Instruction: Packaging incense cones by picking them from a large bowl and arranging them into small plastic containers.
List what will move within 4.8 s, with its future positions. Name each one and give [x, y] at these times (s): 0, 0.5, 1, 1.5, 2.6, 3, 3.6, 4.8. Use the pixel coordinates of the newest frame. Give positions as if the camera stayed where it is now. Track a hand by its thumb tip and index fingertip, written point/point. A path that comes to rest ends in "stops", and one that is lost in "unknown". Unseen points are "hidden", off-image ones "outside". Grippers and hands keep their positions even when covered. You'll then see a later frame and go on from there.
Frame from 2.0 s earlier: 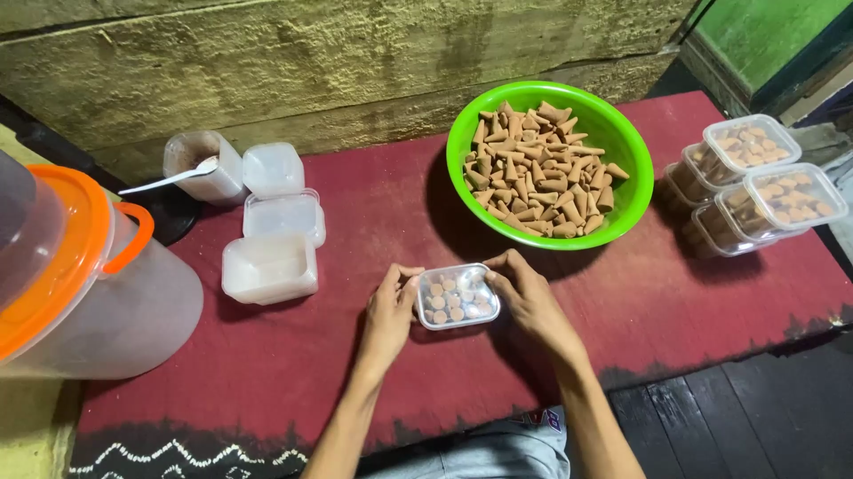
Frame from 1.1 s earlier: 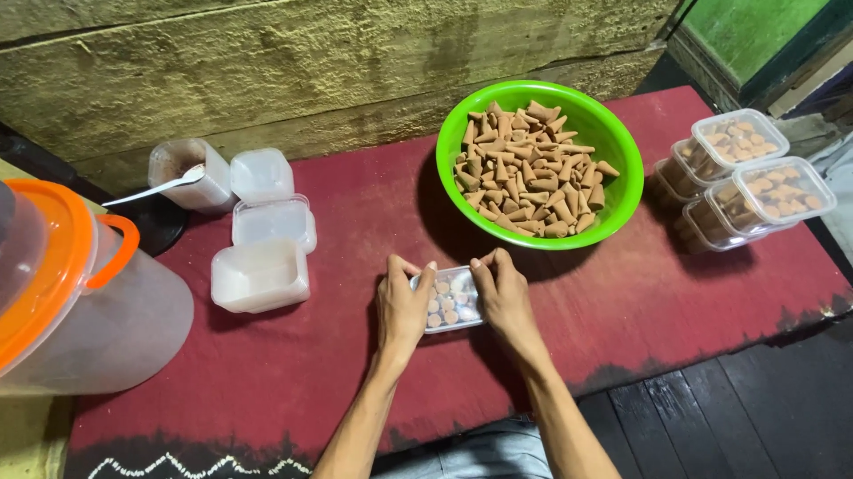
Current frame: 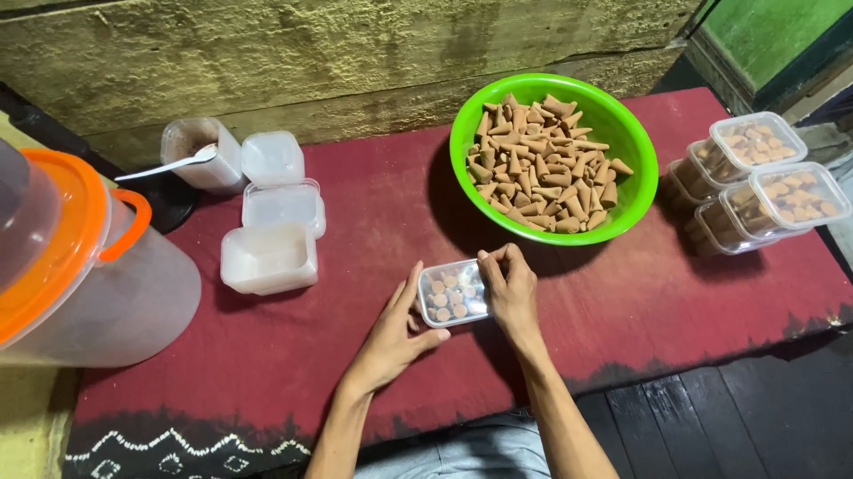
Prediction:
lidded clear container of incense cones: [453, 294] [461, 296] [462, 296] [462, 297] [465, 291] [462, 292] [533, 301] [751, 282]
left hand: [445, 336]/[420, 264] [441, 323]/[421, 263] [444, 315]/[421, 264] [452, 327]/[423, 266] [425, 269]/[430, 252] [430, 291]/[432, 260] [501, 296]/[514, 281] [726, 317]/[722, 277]
right hand: [484, 255]/[486, 267] [489, 315]/[488, 260] [461, 325]/[492, 261] [493, 321]/[488, 262] [512, 276]/[502, 267] [481, 293]/[483, 274] [578, 301]/[573, 305] [784, 293]/[794, 285]

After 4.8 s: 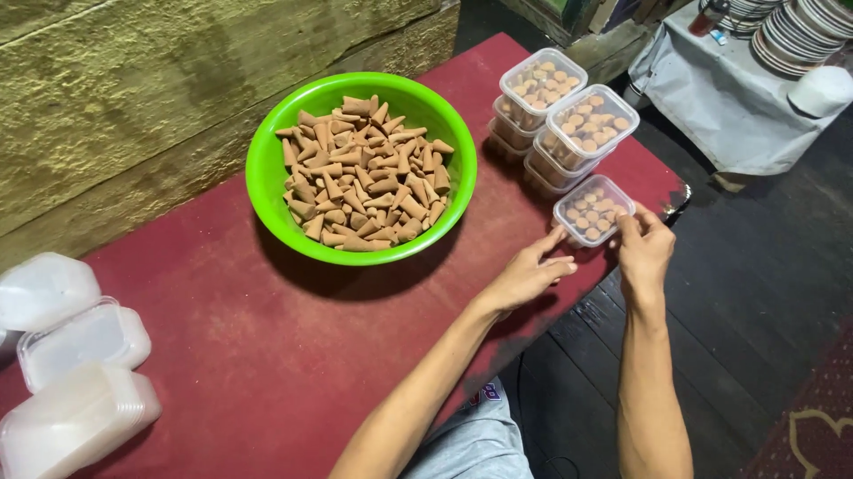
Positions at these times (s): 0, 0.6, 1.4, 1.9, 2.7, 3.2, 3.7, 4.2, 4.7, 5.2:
open clear plastic container: [73, 423] [73, 423] [73, 423] [73, 423] [89, 417] [74, 417] [85, 409] [279, 393] [307, 386] [309, 383]
left hand: [574, 268]/[564, 225] [592, 251]/[581, 216] [410, 331]/[419, 301] [174, 468]/[182, 430] outside outside/[3, 469] outside [220, 460]/[208, 407] [252, 433]/[250, 384] [238, 396]/[260, 374]
right hand: [619, 215]/[625, 203] [632, 201]/[640, 190] [542, 266]/[541, 261] [294, 353]/[295, 350] [121, 398]/[152, 384] [99, 417]/[111, 370] [122, 397]/[98, 360] [308, 380]/[297, 348] [318, 369]/[312, 350] [328, 358]/[315, 341]

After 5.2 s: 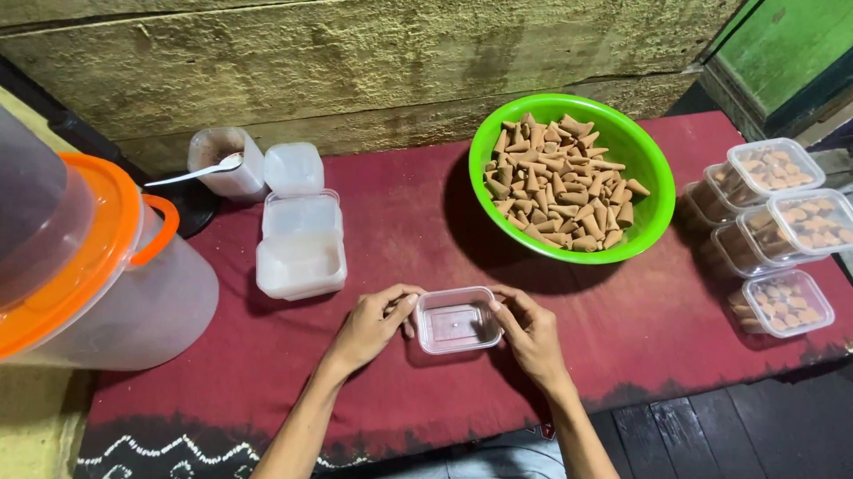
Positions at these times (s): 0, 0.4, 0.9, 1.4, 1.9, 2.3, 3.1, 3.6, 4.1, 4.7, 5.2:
left hand: [411, 299]/[427, 293] [414, 301]/[430, 301] [416, 301]/[430, 306] [411, 293]/[426, 294] [443, 195]/[454, 192] [488, 139]/[499, 131] [506, 120]/[506, 115] [476, 225]/[483, 212] [429, 308]/[430, 300] stops
right hand: [491, 307]/[484, 289] [492, 308]/[486, 290] [494, 309]/[487, 292] [505, 303]/[494, 287] [555, 278]/[542, 261] [550, 157]/[554, 155] [589, 150]/[586, 130] [558, 217]/[553, 203] [465, 317]/[465, 310] [457, 310]/[459, 307] [459, 311]/[460, 300]

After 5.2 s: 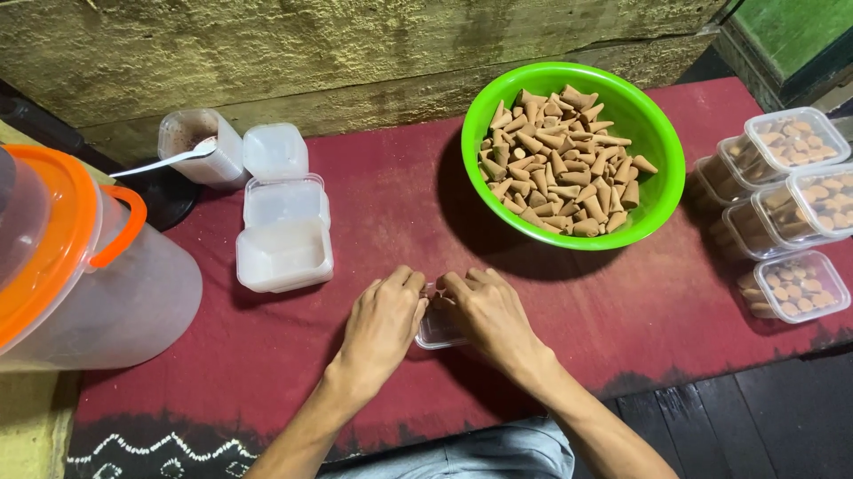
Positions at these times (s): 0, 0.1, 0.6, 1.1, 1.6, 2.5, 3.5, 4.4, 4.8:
brown incense cone: hidden hidden hidden hidden hidden hidden [631, 162] [465, 296] hidden
left hand: [423, 303]/[417, 298] [423, 303]/[418, 296] [418, 281]/[415, 276] [458, 182]/[458, 175] [520, 153]/[519, 132] [527, 158]/[527, 136] [556, 184]/[561, 168] [452, 311]/[451, 308] [449, 310]/[449, 299]
right hand: [450, 306]/[452, 295] [453, 308]/[453, 296] [474, 292]/[475, 284] [573, 159]/[573, 150] [558, 144]/[562, 132] [622, 161]/[633, 132] [626, 170]/[633, 145] [475, 304]/[478, 303] [473, 296]/[478, 301]

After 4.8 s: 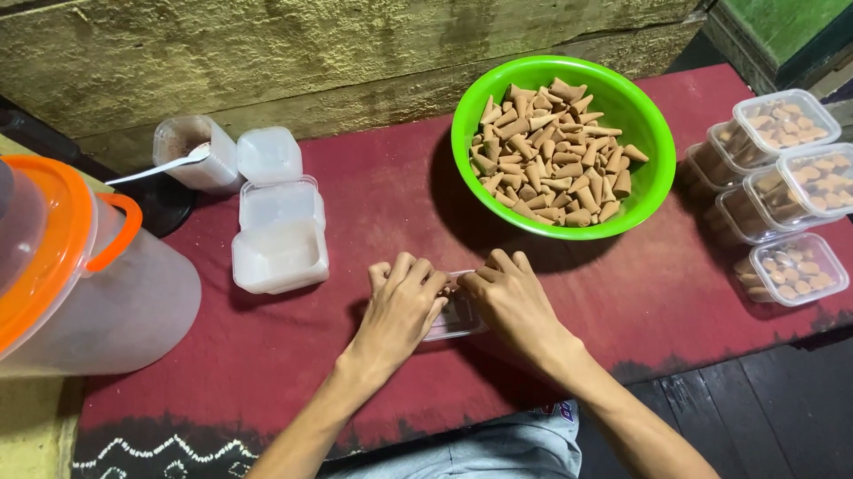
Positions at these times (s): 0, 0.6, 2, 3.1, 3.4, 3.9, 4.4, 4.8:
brown incense cone: hidden hidden hidden [487, 174] [484, 196] [447, 284] hidden hidden
brown incense cone: hidden hidden hidden [547, 167] [542, 184] [473, 284] hidden hidden
left hand: [443, 303]/[441, 292] [443, 298]/[438, 289] [488, 192]/[482, 182] [487, 171]/[495, 147] [486, 195]/[489, 157] [444, 282]/[447, 274] [421, 310]/[424, 305] [416, 310]/[423, 305]
right hand: [466, 289]/[471, 293] [463, 286]/[474, 291] [551, 190]/[557, 175] [549, 173]/[549, 156] [548, 191]/[548, 170] [483, 285]/[484, 278] [441, 307]/[448, 303] [446, 306]/[454, 307]

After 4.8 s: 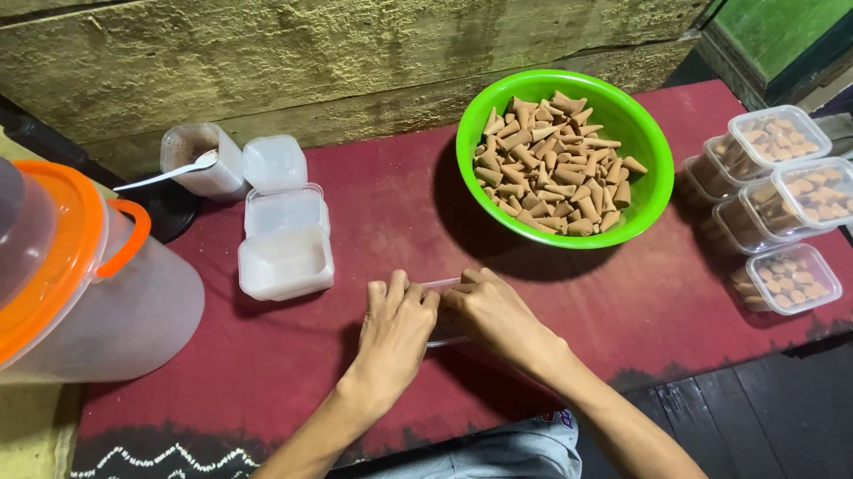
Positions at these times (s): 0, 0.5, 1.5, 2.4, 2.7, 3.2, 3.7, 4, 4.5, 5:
left hand: [420, 317]/[427, 311] [419, 317]/[416, 309] [422, 317]/[416, 304] [428, 235]/[432, 220] [477, 164]/[482, 156] [491, 148]/[496, 129] [517, 139]/[520, 130] [521, 129]/[523, 122] [487, 152]/[488, 151] [521, 148]/[522, 129]
right hand: [449, 313]/[458, 314] [451, 319]/[451, 314] [450, 313]/[450, 318] [531, 180]/[543, 182] [516, 181]/[518, 168] [558, 148]/[556, 140] [578, 163]/[582, 150] [592, 157]/[589, 145] [573, 128]/[571, 124] [581, 122]/[582, 110]

